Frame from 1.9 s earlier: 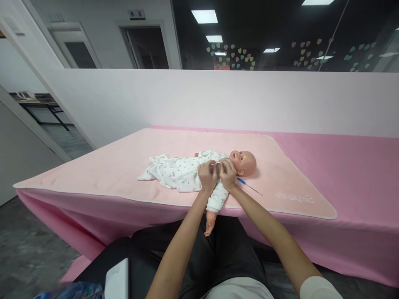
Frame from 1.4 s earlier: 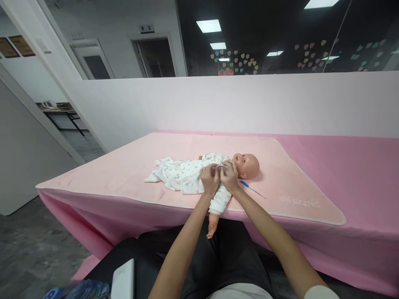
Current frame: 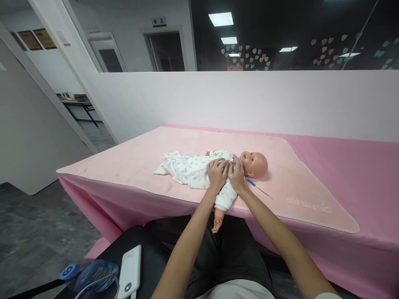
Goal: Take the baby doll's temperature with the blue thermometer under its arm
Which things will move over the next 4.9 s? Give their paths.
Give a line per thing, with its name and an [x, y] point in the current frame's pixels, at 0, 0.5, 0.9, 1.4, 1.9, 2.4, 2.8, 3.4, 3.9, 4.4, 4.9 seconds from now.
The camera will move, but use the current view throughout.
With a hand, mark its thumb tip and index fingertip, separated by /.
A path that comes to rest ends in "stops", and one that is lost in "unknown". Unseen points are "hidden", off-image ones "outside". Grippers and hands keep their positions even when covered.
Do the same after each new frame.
left hand: [227, 164]/[228, 162] [226, 163]/[227, 162] [226, 163]/[227, 163] [226, 164]/[228, 163] [215, 167]/[218, 165] stops
right hand: [232, 164]/[231, 157] [229, 165]/[227, 166] [230, 164]/[227, 164] [231, 163]/[231, 161] [234, 164]/[229, 162] [233, 164]/[228, 163] [233, 164]/[228, 163] [232, 164]/[227, 163] [232, 164]/[227, 161] stops

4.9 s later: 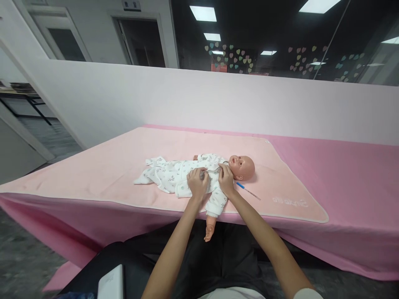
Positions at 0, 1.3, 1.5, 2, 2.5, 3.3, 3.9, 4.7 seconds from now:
left hand: [205, 172]/[207, 171] [204, 170]/[206, 170] [205, 170]/[207, 170] [203, 169]/[206, 171] [206, 172]/[208, 169] [197, 176]/[199, 173] [194, 176]/[198, 174] [199, 176]/[199, 172]
right hand: [222, 169]/[217, 165] [208, 172]/[201, 167] [210, 172]/[204, 168] [207, 171]/[204, 170] [211, 168]/[208, 169] stops

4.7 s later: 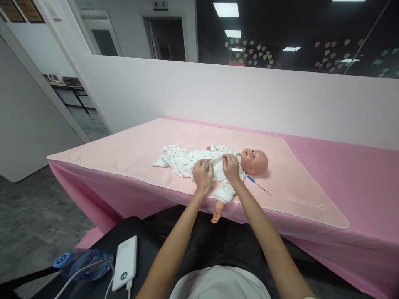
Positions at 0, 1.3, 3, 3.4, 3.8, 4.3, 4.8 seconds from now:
left hand: [211, 165]/[211, 161] [201, 162]/[202, 156] [220, 138]/[225, 135] [219, 151]/[221, 149] [221, 172]/[225, 169] [220, 147]/[218, 146] [227, 148]/[223, 149]
right hand: [224, 157]/[221, 159] [256, 183]/[253, 179] unknown

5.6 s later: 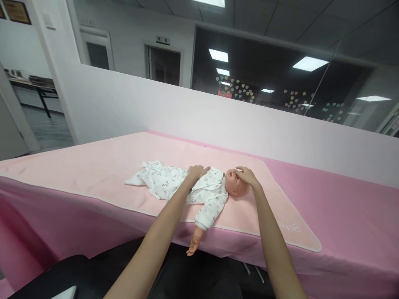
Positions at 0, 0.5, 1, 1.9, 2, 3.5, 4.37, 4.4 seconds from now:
left hand: [210, 168]/[203, 173] [209, 168]/[201, 172] [210, 168]/[200, 174] [196, 166]/[192, 171] stops
right hand: [233, 171]/[231, 171] [246, 172]/[240, 174] [248, 171]/[238, 173] [247, 172]/[235, 174] [247, 172]/[235, 174] [259, 173]/[252, 172] stops

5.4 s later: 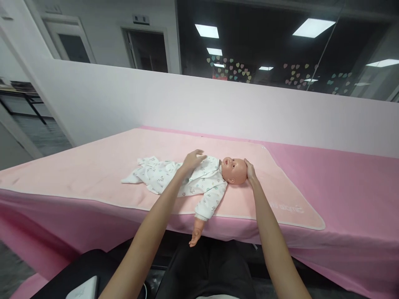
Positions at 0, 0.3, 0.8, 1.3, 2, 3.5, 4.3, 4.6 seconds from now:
blue-tipped thermometer: hidden hidden hidden [217, 153] [215, 117] [248, 193] stops
left hand: [205, 157]/[203, 154] [220, 171]/[217, 168] unknown
right hand: [244, 158]/[237, 162] [244, 158]/[238, 162] [215, 160]/[213, 163] [218, 147]/[221, 151] [237, 123]/[238, 119] [259, 195]/[256, 193] [214, 172]/[209, 169] [214, 173]/[211, 171]

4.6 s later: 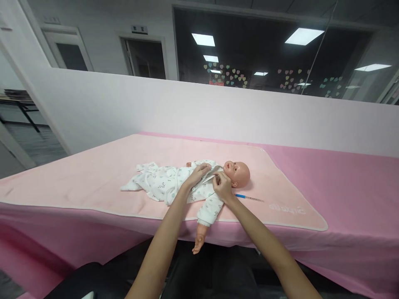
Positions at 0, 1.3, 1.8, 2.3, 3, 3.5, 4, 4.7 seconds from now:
left hand: [211, 168]/[211, 170] [214, 174]/[214, 172] [212, 173]/[215, 172] [213, 175]/[214, 173] [211, 174]/[212, 175] [208, 180]/[211, 171] [193, 179]/[199, 172] [198, 180]/[201, 177]
right hand: [215, 178]/[211, 175] [215, 172]/[212, 174] [215, 174]/[211, 173] [215, 173]/[211, 173] [216, 174]/[212, 175] [217, 172]/[215, 172] [201, 179]/[197, 177] [202, 176]/[201, 179]

